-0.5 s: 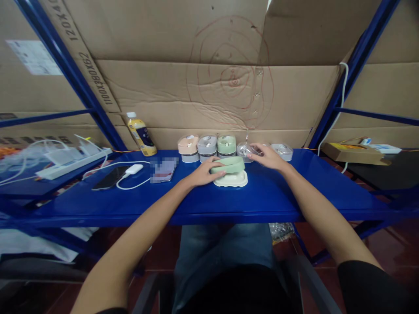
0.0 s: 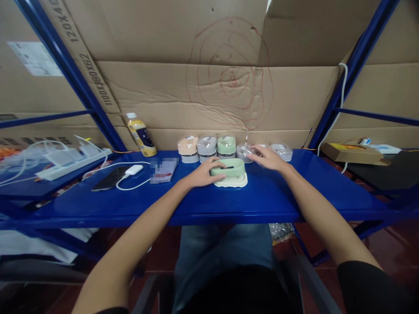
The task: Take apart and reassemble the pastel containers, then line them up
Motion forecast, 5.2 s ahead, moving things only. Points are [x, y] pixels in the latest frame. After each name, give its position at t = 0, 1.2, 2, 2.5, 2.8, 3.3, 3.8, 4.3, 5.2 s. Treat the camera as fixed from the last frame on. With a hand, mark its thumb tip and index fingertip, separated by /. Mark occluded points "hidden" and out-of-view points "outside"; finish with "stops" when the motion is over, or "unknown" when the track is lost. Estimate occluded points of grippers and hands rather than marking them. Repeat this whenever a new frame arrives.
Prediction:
pink soap box with clear lid: [261, 148] [261, 148] [261, 148] [266, 163] [262, 170] [228, 177] [218, 155] [231, 176] [231, 176]
green soap box with clear lid: [229, 169] [236, 159] [279, 142] [283, 144] stops
left hand: [225, 178]/[227, 170] [227, 172]/[219, 149] [222, 168]/[218, 153] [223, 169]/[219, 156] [225, 172]/[221, 156] [226, 187]/[231, 165] [215, 159]/[216, 163] [230, 189]/[232, 162] [230, 187]/[226, 156]
right hand: [247, 155]/[246, 150] [242, 169]/[237, 149] [270, 140]/[286, 132] [251, 155]/[265, 149] [250, 173]/[259, 160] [245, 171]/[239, 153] [252, 162]/[251, 153] [244, 170]/[240, 151] [238, 188]/[225, 169]

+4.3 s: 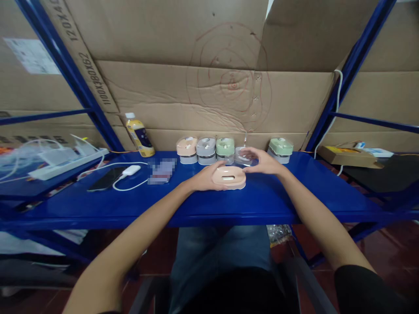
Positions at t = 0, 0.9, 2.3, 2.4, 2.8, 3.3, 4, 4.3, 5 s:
pink soap box with clear lid: [229, 178] [230, 177] [260, 168] [260, 163] [259, 154] stops
gray soap box with clear lid: [243, 155] [243, 155] [243, 155] [243, 155] [240, 156] [242, 167] [231, 175] [216, 163] [230, 173]
left hand: [228, 190]/[230, 164] [228, 189]/[224, 157] [224, 181]/[224, 165] [225, 181]/[224, 166] [225, 182]/[224, 167] [226, 185]/[224, 164] [228, 180]/[230, 176] [211, 166]/[209, 167] [225, 180]/[224, 176]
right hand: [242, 172]/[238, 152] [236, 189]/[223, 170] [260, 177]/[265, 164] [259, 169]/[265, 160] [242, 166]/[244, 149] [236, 172]/[246, 162] [246, 162]/[248, 151] [247, 167]/[247, 157] [247, 156]/[249, 154]

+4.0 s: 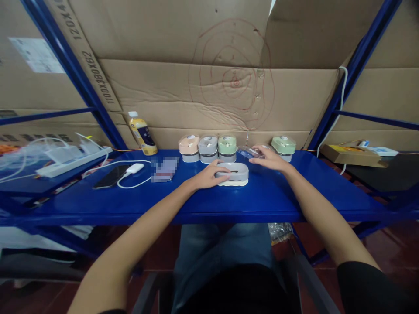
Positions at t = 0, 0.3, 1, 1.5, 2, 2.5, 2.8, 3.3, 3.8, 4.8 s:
gray soap box with clear lid: [233, 173] [218, 161] [232, 171] [234, 173] [234, 174] [234, 174] [237, 171] [246, 162] [242, 153] [245, 152]
green soap box with clear lid: [227, 145] [227, 145] [227, 145] [227, 145] [227, 145] [227, 145] [227, 145] [227, 145] [227, 145] [230, 174]
left hand: [230, 178]/[231, 174] [213, 164]/[211, 165] [227, 178]/[226, 174] [230, 187]/[225, 156] [230, 190]/[227, 157] [228, 190]/[230, 158] [225, 178]/[224, 157] [224, 175]/[224, 163] [224, 174]/[223, 164] [221, 182]/[224, 160]
right hand: [248, 160]/[249, 150] [249, 166]/[249, 155] [248, 154]/[251, 152] [239, 182]/[230, 161] [237, 183]/[228, 163] [238, 186]/[229, 165] [234, 181]/[238, 164] [247, 171]/[251, 159] [237, 157]/[241, 142] [246, 185]/[230, 163]

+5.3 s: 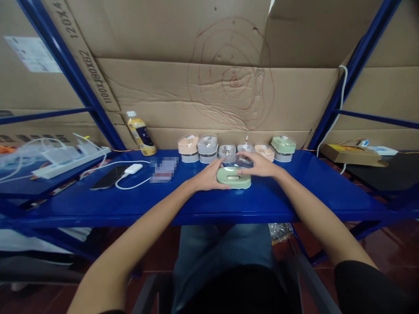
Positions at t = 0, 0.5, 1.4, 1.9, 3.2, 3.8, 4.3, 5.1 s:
green soap box with clear lid: [234, 177] [232, 164] [236, 176] [235, 175] [230, 175] [258, 138] [261, 144] [265, 144]
gray soap box with clear lid: [227, 152] [227, 152] [227, 152] [227, 152] [227, 152] [227, 152] [227, 152] [232, 166]
left hand: [232, 190]/[230, 159] [227, 172]/[229, 168] [233, 188]/[231, 162] [233, 190]/[227, 153] [229, 189]/[229, 164] [220, 163]/[215, 149] [221, 167]/[219, 155] [226, 171]/[220, 152]
right hand: [236, 174]/[233, 157] [247, 151]/[249, 146] [236, 175]/[233, 156] [229, 185]/[228, 165] [234, 189]/[228, 163] [255, 144]/[265, 133] [257, 145]/[268, 139] [223, 164]/[233, 155]

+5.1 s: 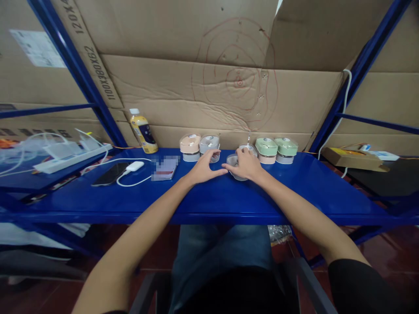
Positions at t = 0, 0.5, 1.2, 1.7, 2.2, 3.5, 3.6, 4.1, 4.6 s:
gray soap box with clear lid: [236, 167] [234, 179] [219, 160] [232, 176] [235, 177] [231, 175] [234, 173] [231, 162] [229, 154]
left hand: [227, 171]/[222, 152] [227, 191]/[231, 160] [217, 166]/[215, 164] [227, 186]/[232, 172] [229, 191]/[229, 155] [227, 188]/[228, 158] [225, 181]/[224, 157] [216, 163]/[218, 148] [216, 155]/[220, 142]
right hand: [224, 164]/[235, 156] [237, 164]/[237, 147] [246, 157]/[249, 150] [247, 156]/[250, 150] [234, 182]/[228, 165] [226, 186]/[221, 164] [231, 185]/[226, 162] [229, 172]/[229, 159] [231, 154]/[234, 148]

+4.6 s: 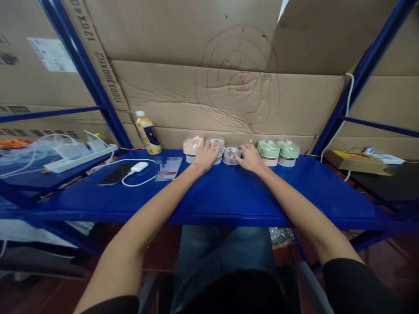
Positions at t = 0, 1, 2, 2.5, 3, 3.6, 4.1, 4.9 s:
gray soap box with clear lid: [215, 147] [230, 177] [228, 174] [231, 176] [235, 173] [246, 147] stops
gray soap box with clear lid: [215, 158] [215, 158] [215, 158] [215, 158] [215, 158] [212, 155] [215, 163] [234, 179]
left hand: [218, 157]/[223, 145] [227, 187]/[231, 171] [224, 182]/[225, 177] [231, 189]/[224, 160] [222, 180]/[218, 160] [220, 173]/[220, 159] [221, 178]/[219, 166] [224, 190]/[227, 179]
right hand: [233, 156]/[236, 151] [244, 163]/[245, 151] [250, 154]/[249, 153] [230, 189]/[224, 166] [236, 184]/[233, 161] [234, 146]/[245, 140] [235, 153]/[241, 145] [249, 157]/[249, 149]

